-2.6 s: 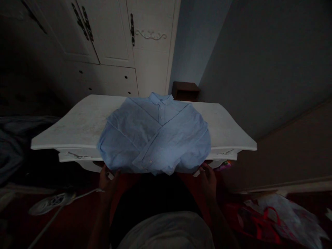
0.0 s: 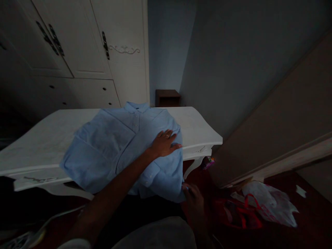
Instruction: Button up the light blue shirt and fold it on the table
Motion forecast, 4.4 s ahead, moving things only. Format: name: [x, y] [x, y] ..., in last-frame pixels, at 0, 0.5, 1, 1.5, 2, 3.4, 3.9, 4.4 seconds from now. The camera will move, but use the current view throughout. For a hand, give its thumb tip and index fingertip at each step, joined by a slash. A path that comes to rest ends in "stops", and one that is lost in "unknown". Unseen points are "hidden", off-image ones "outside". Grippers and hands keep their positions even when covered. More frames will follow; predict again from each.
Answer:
light blue button-up shirt: [129, 149] [129, 148] [129, 147] [129, 147] [130, 146] [140, 148] [135, 146] [132, 149]
left hand: [180, 147]/[176, 135] [180, 145]/[176, 135] [179, 143]/[176, 135] [177, 138]/[176, 135] [176, 139]/[176, 135] [96, 193]/[92, 189] [99, 205]/[97, 208] [100, 218]/[107, 207]
right hand: [183, 187]/[182, 186] [195, 192]/[190, 194] [180, 168]/[179, 164] [177, 164]/[177, 166] [184, 169]/[185, 175] [174, 190]/[173, 186] unknown

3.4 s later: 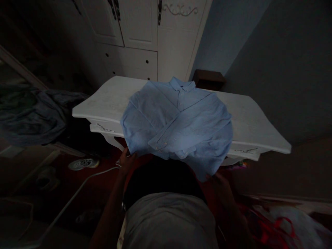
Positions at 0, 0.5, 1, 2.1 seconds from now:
light blue button-up shirt: [177, 126] [172, 123] [175, 125] [175, 137]
left hand: [137, 151]/[134, 147] [140, 161]/[137, 163] [144, 171]/[148, 165] [134, 149]/[140, 149]

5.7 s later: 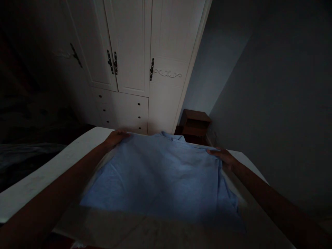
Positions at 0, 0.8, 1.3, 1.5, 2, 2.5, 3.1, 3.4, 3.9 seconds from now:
left hand: [132, 134]/[129, 135] [157, 142]/[155, 134] [159, 146]/[160, 144] [156, 143]/[164, 147] [164, 140]/[168, 139] [167, 131]/[167, 131] [132, 140]/[127, 138] [130, 131]/[127, 132] [131, 130]/[131, 132]
right hand: [206, 151]/[207, 150] [192, 151]/[191, 148] [184, 149]/[184, 145] [188, 145]/[185, 145] [187, 143]/[179, 143] [183, 143]/[177, 136] [198, 151]/[199, 148] [203, 143]/[207, 147] [197, 143]/[201, 146]

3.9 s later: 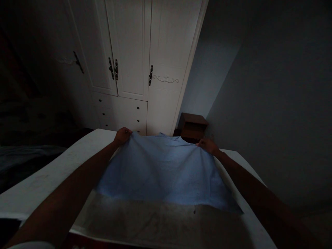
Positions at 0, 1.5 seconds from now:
left hand: [131, 132]/[131, 133] [159, 135]/[159, 135]
right hand: [194, 143]/[198, 147] [177, 143]/[180, 143]

